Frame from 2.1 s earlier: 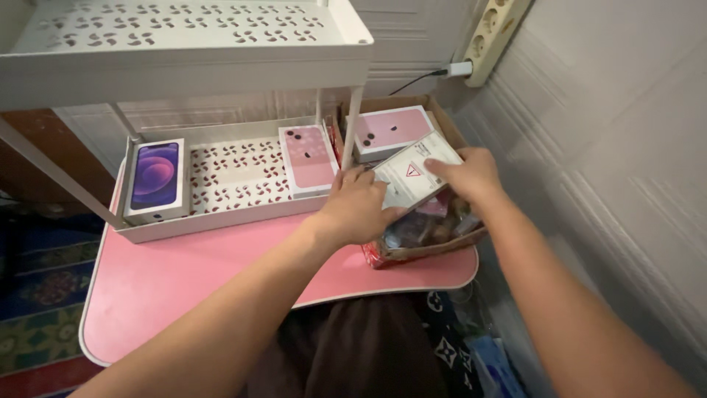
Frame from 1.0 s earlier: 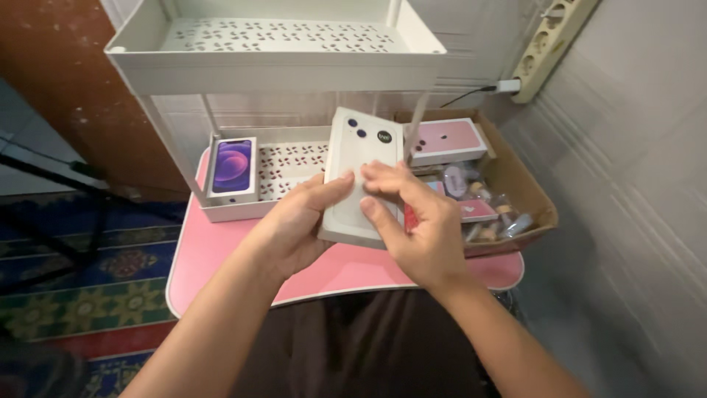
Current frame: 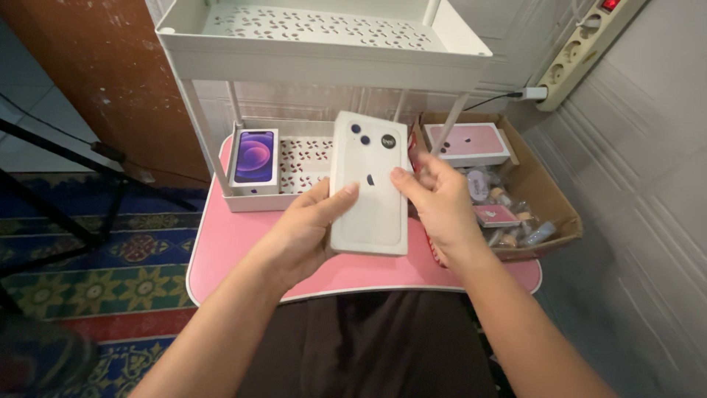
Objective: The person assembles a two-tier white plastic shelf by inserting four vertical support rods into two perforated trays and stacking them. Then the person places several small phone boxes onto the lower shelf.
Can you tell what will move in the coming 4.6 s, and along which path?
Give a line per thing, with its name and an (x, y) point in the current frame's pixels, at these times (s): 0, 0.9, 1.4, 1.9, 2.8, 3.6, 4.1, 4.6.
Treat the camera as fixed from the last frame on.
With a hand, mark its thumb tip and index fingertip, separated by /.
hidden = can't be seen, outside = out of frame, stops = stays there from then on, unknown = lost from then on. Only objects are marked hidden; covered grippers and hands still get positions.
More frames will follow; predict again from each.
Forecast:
white iPhone box: (370, 184) (352, 174) (278, 148) (235, 163) (227, 157) (245, 171) (278, 174) (277, 171)
purple iPhone box: (255, 158) (255, 158) (255, 158) hidden hidden (316, 136) (314, 149) (314, 155)
left hand: (351, 185)/(370, 186) (331, 180)/(325, 178) (267, 169)/(265, 172) (233, 192)/(241, 188) (221, 186)/(221, 168) (242, 196)/(256, 193) (282, 192)/(291, 181) (286, 192)/(285, 176)
right hand: (397, 172)/(406, 152) (377, 188)/(376, 174) (312, 159)/(311, 152) (277, 160)/(275, 164) (265, 159)/(265, 169) (336, 144)/(337, 142) (347, 166)/(342, 165) (321, 183)/(319, 166)

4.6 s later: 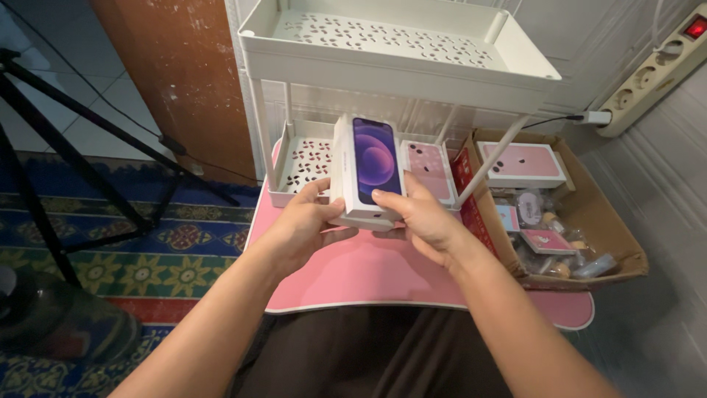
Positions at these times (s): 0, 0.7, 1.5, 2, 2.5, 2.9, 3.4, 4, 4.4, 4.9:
white iPhone box: (340, 179) (345, 181) (311, 183) (305, 193) (300, 188) (306, 193) (301, 193) (300, 186) stops
purple iPhone box: (373, 166) (375, 173) (312, 137) (305, 152) (298, 145) (301, 151) (299, 153) stops
left hand: (340, 198)/(338, 183) (355, 181)/(347, 194) (281, 185)/(266, 162) (280, 185)/(274, 162) (285, 191)/(275, 160) (288, 193)/(277, 161) (291, 196)/(276, 168) (291, 197)/(267, 171) (293, 197)/(261, 170) (293, 198)/(280, 178)
right hand: (376, 193)/(373, 176) (388, 172)/(367, 176) (321, 132)/(325, 149) (320, 154)/(318, 170) (304, 154)/(306, 159) (302, 160)/(306, 173) (308, 176)/(316, 184) (316, 172)/(316, 176) (306, 182)/(312, 178) (298, 189)/(310, 177)

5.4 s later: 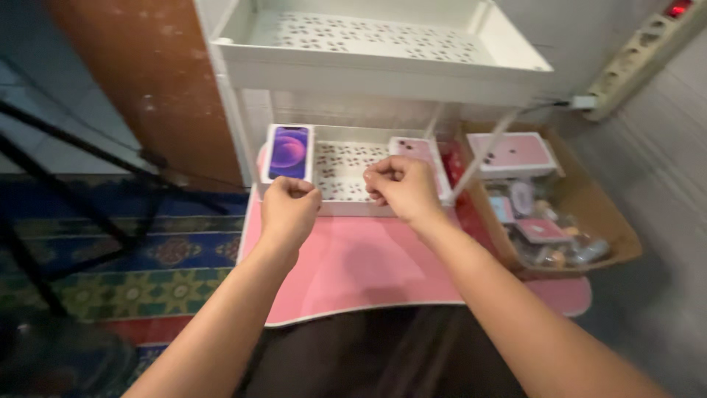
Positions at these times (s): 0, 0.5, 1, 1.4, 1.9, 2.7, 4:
pink iPhone box: (511, 153) (511, 153) (492, 154) (489, 148) (552, 134) (497, 179) (397, 210)
left hand: (316, 193)/(309, 190) (472, 183)/(453, 166) (476, 189)/(456, 166) (474, 190)/(453, 163) (481, 196)/(459, 170) (505, 208)/(489, 200) (380, 185)/(385, 218)
right hand: (367, 174)/(368, 174) (536, 173)/(530, 175) (527, 156)/(525, 161) (525, 149)/(519, 156) (584, 157)/(571, 153) (491, 242)/(475, 216) (428, 183)/(402, 200)

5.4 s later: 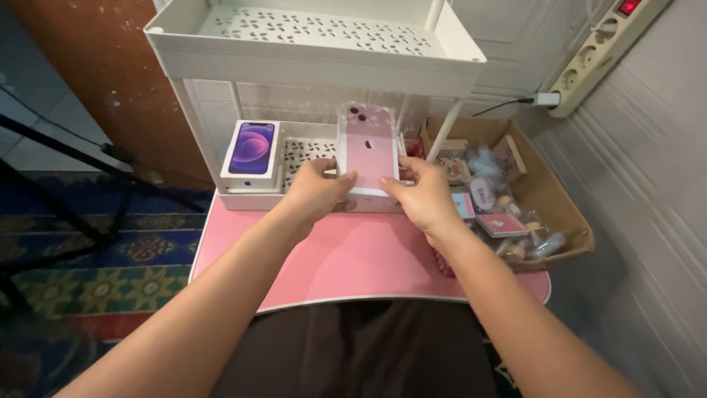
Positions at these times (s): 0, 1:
pink iPhone box: (368, 151) (383, 157)
left hand: (355, 173)/(342, 169) (371, 186)/(365, 185)
right hand: (382, 180)/(384, 164) (380, 205)/(384, 167)

